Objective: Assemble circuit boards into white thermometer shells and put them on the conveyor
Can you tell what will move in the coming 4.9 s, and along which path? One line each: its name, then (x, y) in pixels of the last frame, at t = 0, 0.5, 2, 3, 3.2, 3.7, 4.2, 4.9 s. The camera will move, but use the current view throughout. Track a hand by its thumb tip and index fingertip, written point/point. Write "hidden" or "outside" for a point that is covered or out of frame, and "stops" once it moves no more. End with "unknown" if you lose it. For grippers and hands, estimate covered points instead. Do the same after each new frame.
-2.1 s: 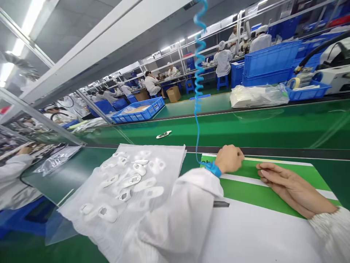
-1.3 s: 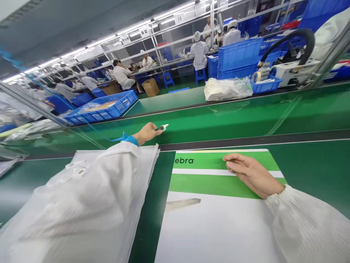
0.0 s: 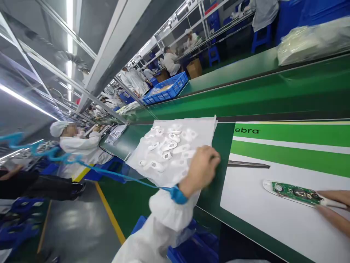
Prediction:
white thermometer body with green circuit board: hidden hidden (299, 184) (293, 180) (295, 183) (317, 188) (314, 188) (336, 194)
white thermometer back shell: hidden hidden (269, 159) (269, 159) (269, 159) (260, 158) (266, 157) (336, 190)
left hand: (216, 158)/(218, 158) (180, 140)/(180, 138) (278, 182)/(285, 182) (278, 185)/(286, 183) (271, 174)/(279, 175) (250, 158)/(252, 159) (253, 159)/(256, 159) (304, 193)/(309, 186)

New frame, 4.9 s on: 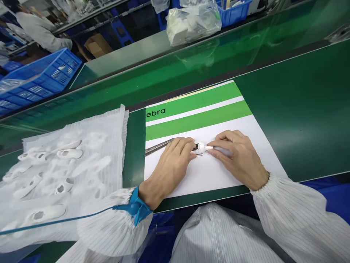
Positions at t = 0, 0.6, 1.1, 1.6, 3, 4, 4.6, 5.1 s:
white thermometer back shell: (196, 148) (199, 148) (198, 148) (190, 155) (189, 138) (190, 153) (192, 154) (190, 145)
left hand: (195, 155)/(197, 148) (193, 155)/(196, 144) (196, 153)/(200, 143) (193, 154)/(197, 143) (202, 151)/(202, 140) (190, 151)/(191, 140) (205, 162)/(200, 147) (202, 156)/(200, 142)
right hand: (210, 150)/(207, 145) (210, 148)/(208, 146) (210, 149)/(208, 146) (203, 146)/(199, 140) (200, 147)/(194, 140) (204, 142)/(196, 142) (201, 154)/(197, 145) (204, 154)/(194, 143)

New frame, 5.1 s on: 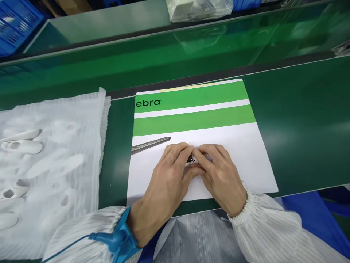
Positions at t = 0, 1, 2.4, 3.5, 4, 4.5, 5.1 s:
white thermometer body with green circuit board: (191, 159) (188, 171) (194, 167) (211, 178) (213, 191) (236, 216) (247, 213)
white thermometer back shell: (190, 159) (187, 169) (192, 166) (210, 177) (211, 189) (234, 218) (246, 216)
left hand: (198, 165)/(198, 150) (185, 164)/(189, 153) (193, 145)/(191, 151) (200, 172)/(201, 155) (208, 179)/(207, 160) (229, 193)/(230, 191) (243, 199)/(241, 184)
right hand: (201, 162)/(190, 149) (203, 155)/(193, 153) (207, 155)/(197, 150) (226, 153)/(215, 151) (227, 158)/(215, 153) (232, 141)/(216, 149) (230, 164)/(204, 162)

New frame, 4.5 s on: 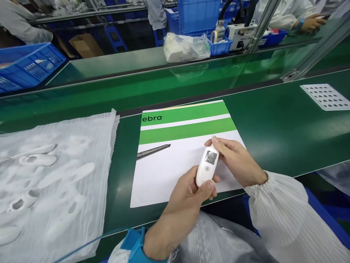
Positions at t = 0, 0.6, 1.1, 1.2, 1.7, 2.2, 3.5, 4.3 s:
left hand: (215, 175)/(217, 177) (224, 177)/(225, 171) (218, 177)/(219, 167) (215, 179)/(215, 160) (177, 156)/(173, 144) (164, 118)/(159, 114) (158, 122)/(158, 120) (158, 121)/(157, 119)
right hand: (214, 138)/(205, 148) (214, 154)/(197, 159) (215, 157)/(198, 159) (214, 157)/(201, 153) (249, 139)/(218, 148) (247, 137)/(220, 139) unknown

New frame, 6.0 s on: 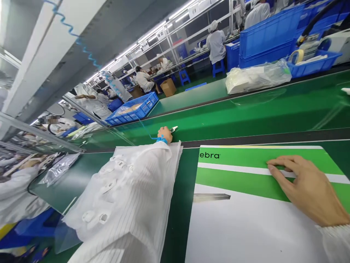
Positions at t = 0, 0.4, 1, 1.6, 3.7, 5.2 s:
white thermometer body with green circuit board: (171, 131) (178, 129) outside outside outside (283, 260)
white thermometer back shell: hidden hidden hidden hidden (162, 184) (223, 198)
left hand: (174, 131)/(170, 129) (179, 129)/(176, 131) (252, 227)/(252, 219) (244, 228)/(246, 218) (175, 192)/(172, 190) (239, 226)/(244, 221)
right hand: (269, 167)/(267, 166) (269, 162)/(267, 162) (290, 222)/(278, 204) (282, 242)/(274, 224) (289, 244)/(277, 225) (280, 243)/(275, 222)

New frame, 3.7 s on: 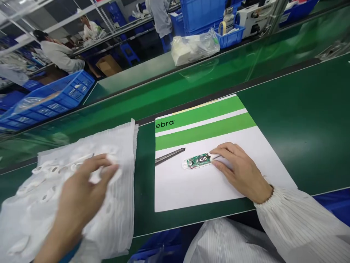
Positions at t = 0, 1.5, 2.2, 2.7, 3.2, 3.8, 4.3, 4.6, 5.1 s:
white thermometer back shell: (111, 162) (176, 153) (174, 151) (204, 158) (204, 157) (199, 157) stops
left hand: (130, 164)/(127, 165) (190, 166)/(193, 161) (175, 155)/(177, 156) (202, 166)/(204, 154) (202, 164)/(205, 152) (202, 164)/(205, 151) (212, 163)/(210, 150) (211, 165)/(210, 150) (215, 163)/(211, 152)
right hand: (217, 160)/(211, 153) (213, 162)/(210, 152) (217, 159)/(211, 153) (217, 158)/(211, 153) (216, 158)/(210, 154) (209, 159)/(206, 151) (208, 159)/(204, 152) (208, 161)/(204, 151) (210, 158)/(204, 151)

